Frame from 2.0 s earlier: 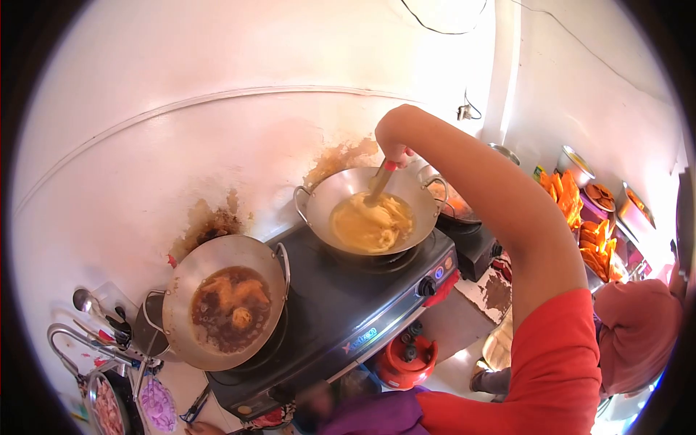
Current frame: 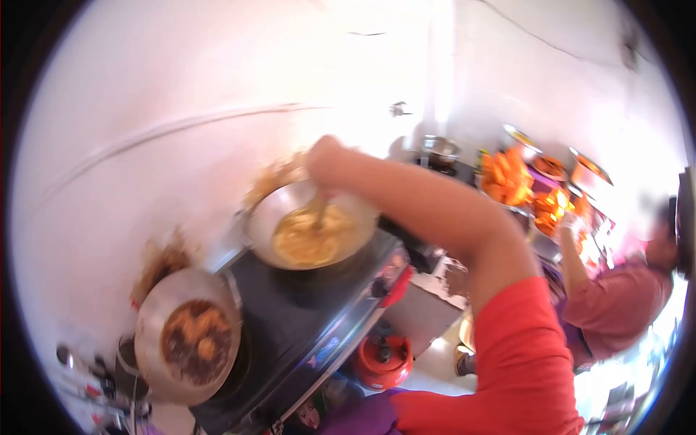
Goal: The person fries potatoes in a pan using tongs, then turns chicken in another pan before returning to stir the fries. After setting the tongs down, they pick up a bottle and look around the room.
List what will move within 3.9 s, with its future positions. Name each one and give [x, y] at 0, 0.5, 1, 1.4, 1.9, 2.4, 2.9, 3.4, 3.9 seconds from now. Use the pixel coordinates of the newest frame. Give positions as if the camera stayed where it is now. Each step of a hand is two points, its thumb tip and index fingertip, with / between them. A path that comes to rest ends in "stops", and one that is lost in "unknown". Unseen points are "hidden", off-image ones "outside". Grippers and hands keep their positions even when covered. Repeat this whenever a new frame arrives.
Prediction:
metal tongs with red handles: hidden hidden [357, 199] [326, 195] [304, 194] [299, 189] [312, 204] [318, 185] [336, 200]

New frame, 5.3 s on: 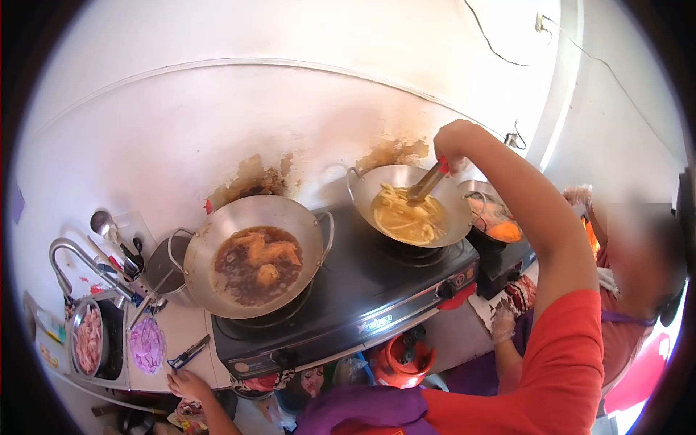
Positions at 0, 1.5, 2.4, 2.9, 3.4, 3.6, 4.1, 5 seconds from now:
metal tongs with red handles: [430, 181] [423, 175] [420, 178] [425, 178] [423, 177] [419, 176] [415, 176] [444, 182]
right hand: [459, 175]/[454, 165] [448, 165]/[442, 158] [443, 171]/[439, 162] [453, 169]/[447, 161] [448, 167]/[443, 161] [444, 165]/[439, 160] [438, 167]/[436, 160] [465, 193]/[472, 180]

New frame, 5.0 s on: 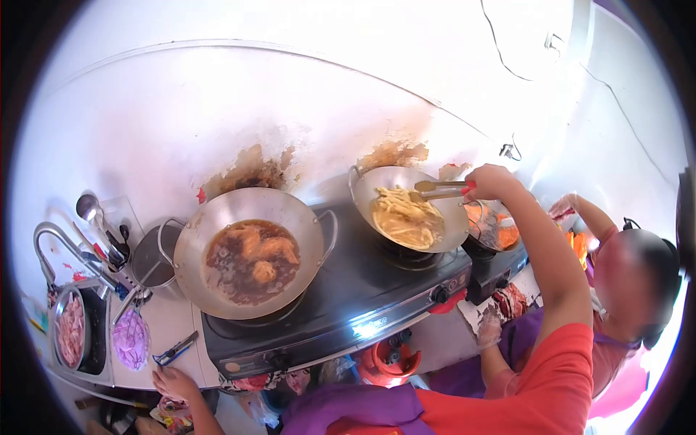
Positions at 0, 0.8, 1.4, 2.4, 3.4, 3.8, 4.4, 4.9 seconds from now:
metal tongs with red handles: [448, 189] [458, 217] [440, 203] [442, 192] [165, 336] [172, 340] [151, 292] [153, 294]
wire mesh strainer: [155, 258] [155, 258] [155, 258] [155, 258] [155, 258] [144, 251] [141, 260] [142, 261]
left hand: [166, 369]/[158, 367] [165, 369]/[157, 367] [165, 368]/[158, 367] [167, 370]/[159, 368] [128, 327]/[142, 319] [105, 308]/[114, 304] [116, 318]/[126, 314] [131, 346]/[143, 344]
right hand: [468, 202]/[475, 189] [479, 229]/[486, 219] [458, 214]/[470, 210] [462, 214]/[473, 209] [155, 387]/[162, 358] [162, 376]/[162, 366] [134, 312]/[142, 304] [235, 430]/[235, 419]

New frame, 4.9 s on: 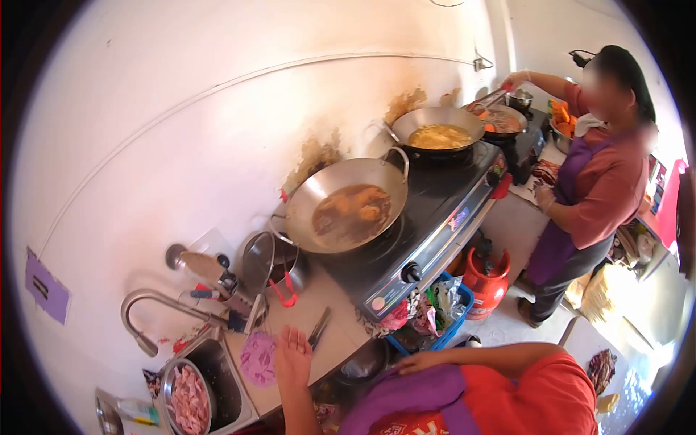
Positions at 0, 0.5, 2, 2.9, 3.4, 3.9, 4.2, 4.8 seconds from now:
left hand: [277, 337]/[288, 330] [455, 350]/[458, 341] [437, 390]/[434, 382] unknown
right hand: [399, 372]/[393, 368] [431, 371]/[427, 368] outside outside outside outside outside outside

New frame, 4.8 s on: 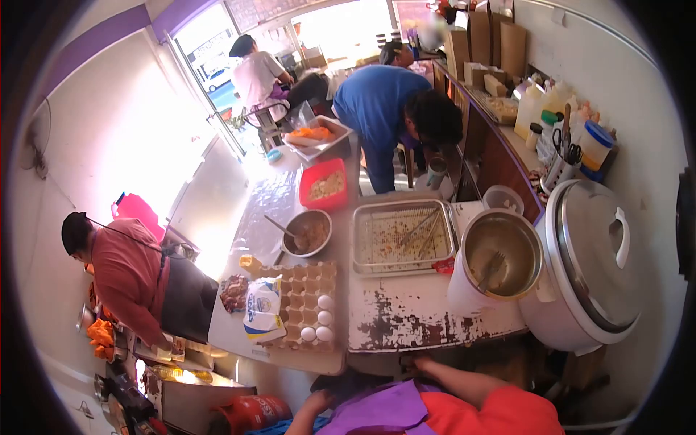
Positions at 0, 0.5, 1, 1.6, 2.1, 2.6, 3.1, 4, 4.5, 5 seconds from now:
dark grey water bottle: hidden [358, 396] [321, 408] [308, 407] [310, 405] [317, 405] [320, 407] [332, 401] [248, 411] outside
left hand: [336, 398]/[331, 394] [366, 402]/[364, 387] [339, 422]/[338, 384] [330, 412]/[318, 379] [332, 411]/[313, 377] [335, 412]/[315, 377] [339, 412]/[318, 376] [346, 408]/[323, 368] [271, 410]/[209, 388] outside
right hand: [410, 357]/[407, 355] [372, 390]/[373, 391] [339, 423]/[335, 422] [298, 414]/[282, 402] [297, 417]/[274, 394] [312, 422]/[285, 399] outside/[320, 434] [382, 430]/outside [409, 342]/[409, 326] [414, 338]/[413, 325]

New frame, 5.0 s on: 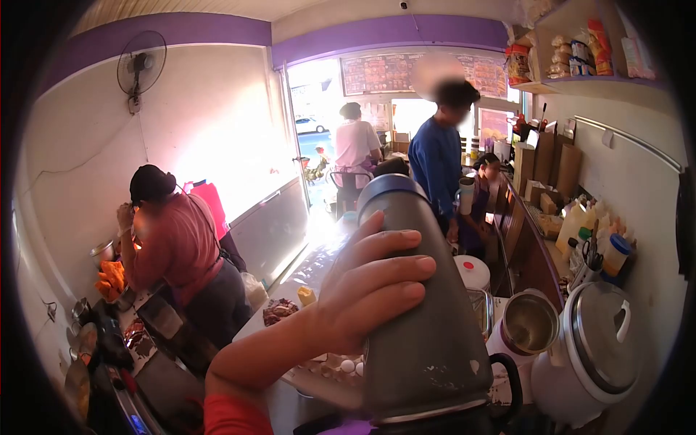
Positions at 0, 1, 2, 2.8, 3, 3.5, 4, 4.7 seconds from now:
dark grey water bottle: [419, 310] [439, 235] [440, 227] [432, 236] [428, 234] [425, 233] [425, 329] [402, 388]
left hand: [413, 316]/[417, 289] [453, 226]/[431, 231] [464, 222]/[432, 220] [457, 229]/[423, 221] [429, 218]/[415, 222] [442, 231]/[416, 220] [419, 336]/[425, 295] [401, 411]/[398, 372]

